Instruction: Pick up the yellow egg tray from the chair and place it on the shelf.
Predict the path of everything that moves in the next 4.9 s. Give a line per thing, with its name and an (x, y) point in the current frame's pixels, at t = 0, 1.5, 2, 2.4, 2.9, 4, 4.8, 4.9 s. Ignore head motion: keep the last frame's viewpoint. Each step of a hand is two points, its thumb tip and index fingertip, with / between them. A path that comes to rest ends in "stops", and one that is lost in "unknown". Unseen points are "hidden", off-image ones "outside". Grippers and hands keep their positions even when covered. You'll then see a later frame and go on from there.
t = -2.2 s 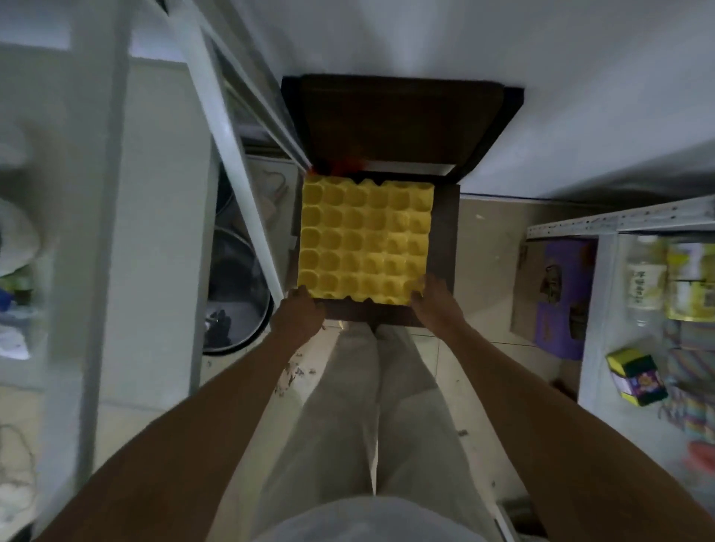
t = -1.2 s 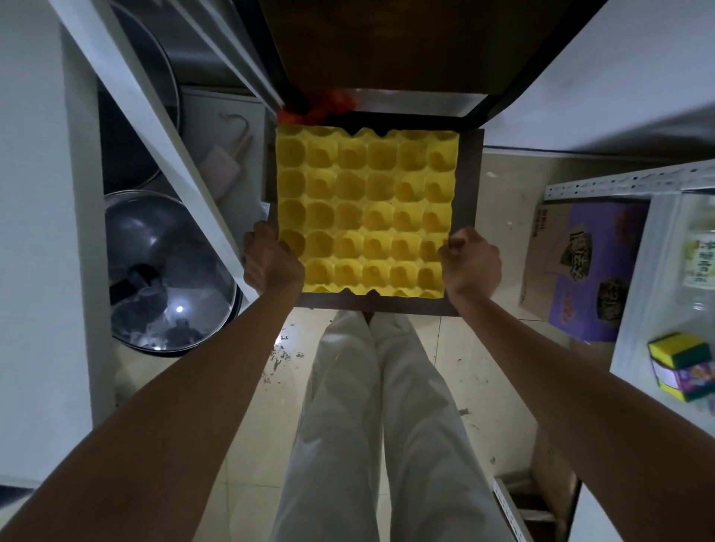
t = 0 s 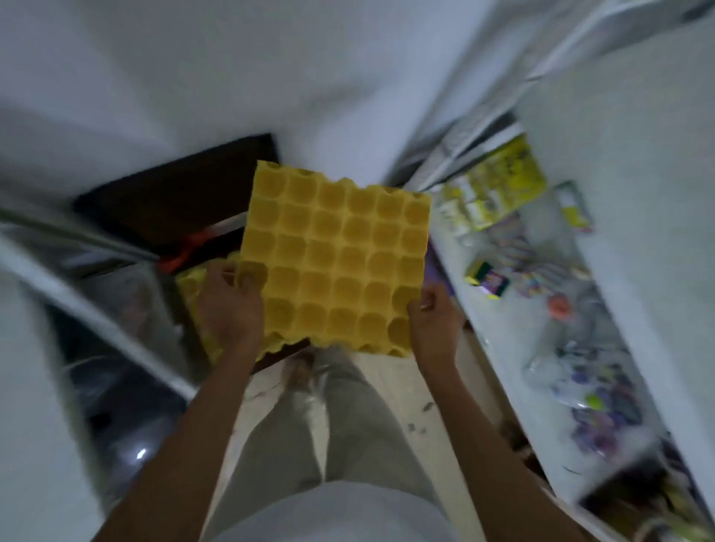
yellow egg tray: (333, 259) outside outside outside outside outside stops
left hand: (249, 270)/(241, 270) (675, 185)/(669, 172) (690, 63)/(670, 61) (658, 52)/(635, 38) (659, 76)/(660, 21) (283, 457)/(253, 430) (221, 358)/(217, 356) (213, 350)/(207, 347)
right hand: (417, 303)/(421, 304) outside outside outside outside (368, 379)/(359, 337) (323, 303)/(327, 298) (318, 299)/(321, 291)

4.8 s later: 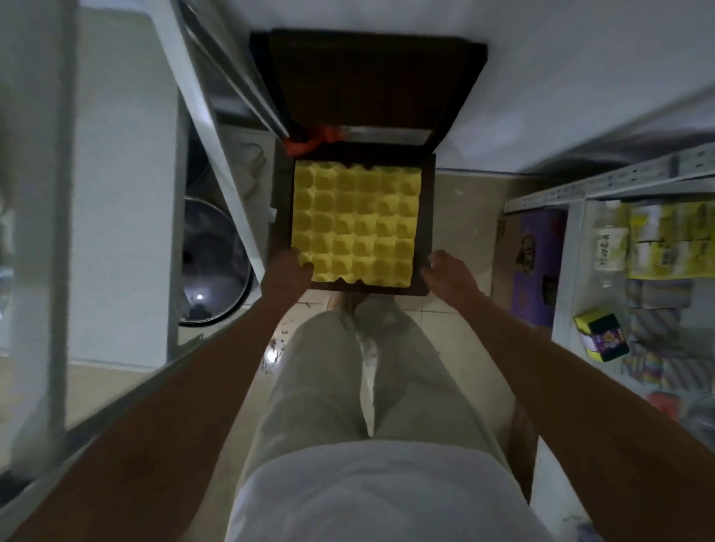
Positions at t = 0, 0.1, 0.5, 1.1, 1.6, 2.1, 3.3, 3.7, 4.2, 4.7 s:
yellow egg tray: (355, 224) (355, 224) (357, 221) (357, 218) (377, 212) (569, 331) outside outside outside outside
left hand: (307, 265)/(302, 260) (301, 253)/(296, 246) (292, 239)/(287, 227) (282, 236)/(287, 230) (297, 231)/(297, 233) (472, 268)/(458, 266) outside outside outside outside
right hand: (427, 267)/(430, 263) (422, 259)/(426, 251) (417, 246)/(421, 246) (419, 239)/(425, 237) (440, 245)/(448, 247) (610, 444)/(604, 463) outside outside outside outside

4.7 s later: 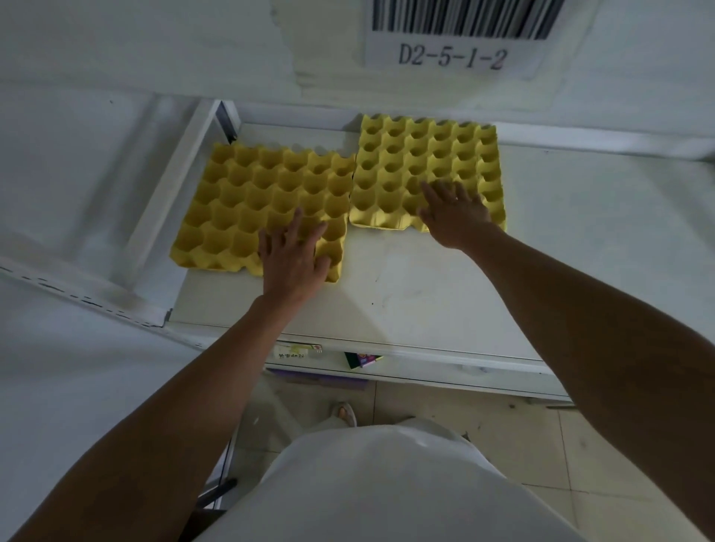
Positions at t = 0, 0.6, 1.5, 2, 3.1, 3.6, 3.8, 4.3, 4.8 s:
yellow egg tray: outside outside outside outside outside outside outside outside (367, 506)
left hand: (322, 256)/(320, 226) (340, 265)/(312, 240) outside outside outside outside outside outside outside
right hand: (420, 208)/(424, 180) (422, 226)/(421, 191) outside outside outside/(255, 536) outside outside outside outside

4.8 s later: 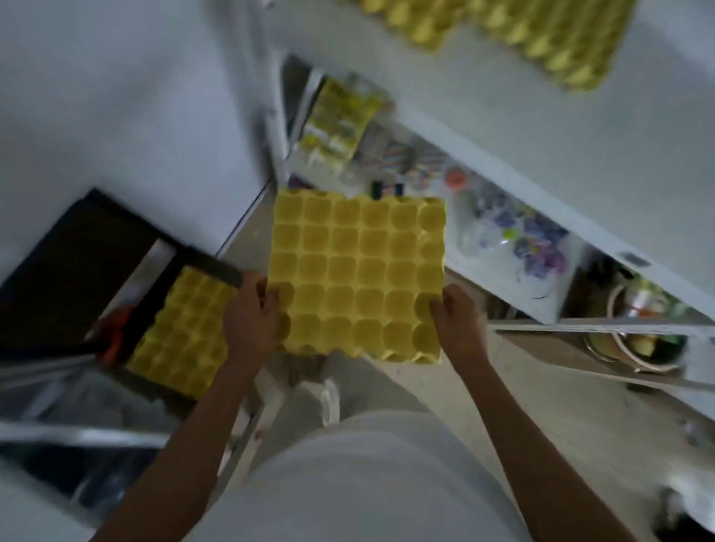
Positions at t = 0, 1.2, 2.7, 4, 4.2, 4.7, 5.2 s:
yellow egg tray: (357, 276) (491, 153) (489, 128) (482, 146) stops
left hand: (274, 287)/(268, 289) (427, 107)/(424, 104) (415, 97)/(397, 72) (302, 443)/(274, 438) (287, 432)/(268, 428) (218, 392)/(219, 398) (194, 391)/(183, 399)
right hand: (439, 305)/(447, 315) (564, 201)/(568, 212) (562, 149)/(597, 126) (328, 371)/(320, 353) (290, 352)/(290, 338) (251, 304)/(262, 302) (244, 295)/(248, 291)

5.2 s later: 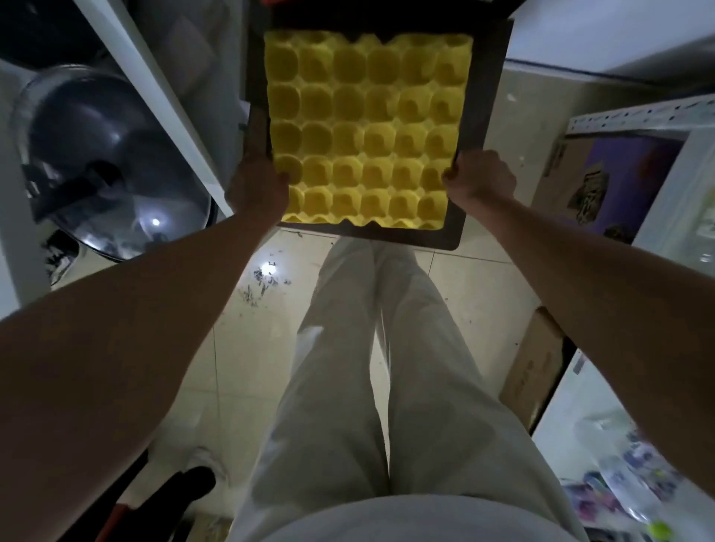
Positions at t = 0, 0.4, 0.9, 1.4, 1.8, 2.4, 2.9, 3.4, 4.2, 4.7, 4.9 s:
yellow egg tray: (364, 131) (364, 129) (364, 131) (375, 120) (379, 128) (409, 147) (523, 459) outside outside outside outside
left hand: (284, 171)/(266, 157) (285, 171)/(270, 169) (272, 171)/(266, 164) (272, 151)/(272, 137) (280, 161)/(289, 124) (280, 171)/(303, 139) (518, 461)/(522, 466) outside outside outside outside
right hand: (451, 174)/(457, 173) (449, 169)/(458, 167) (475, 158)/(473, 158) (480, 156)/(481, 156) (464, 161)/(461, 157) (511, 230)/(505, 213) outside outside outside outside outside

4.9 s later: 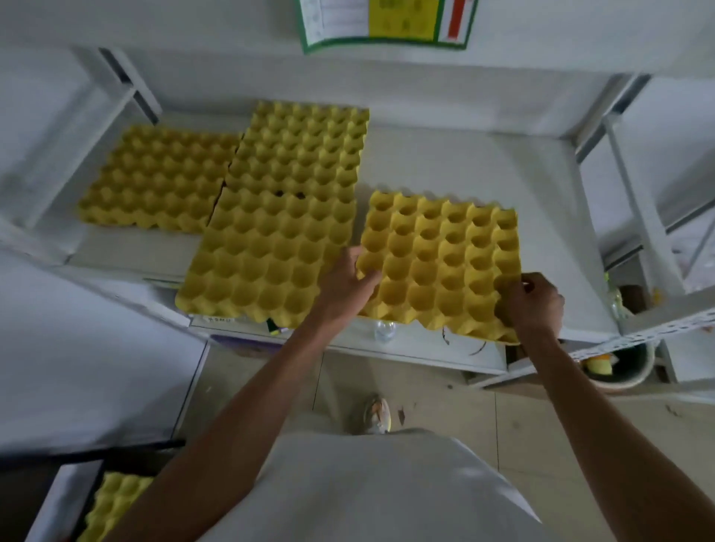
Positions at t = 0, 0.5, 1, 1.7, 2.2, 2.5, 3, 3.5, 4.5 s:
yellow egg tray: (440, 263) (435, 238) (419, 163) (418, 160) (381, 204) (381, 204) hidden hidden hidden
yellow egg tray: (115, 505) (115, 505) (115, 505) (115, 505) (115, 505) (115, 505) (115, 505) (115, 505) (137, 540)
left hand: (381, 271)/(370, 252) (335, 212)/(335, 185) (333, 209)/(330, 187) (331, 209)/(331, 185) (268, 218)/(253, 192) (37, 459)/(13, 449) outside outside outside
right hand: (516, 284)/(514, 283) (425, 268)/(436, 239) (420, 188)/(422, 162) (419, 183)/(423, 158) (322, 183)/(323, 154) (158, 355)/(138, 322) outside outside (117, 504)/(119, 487)

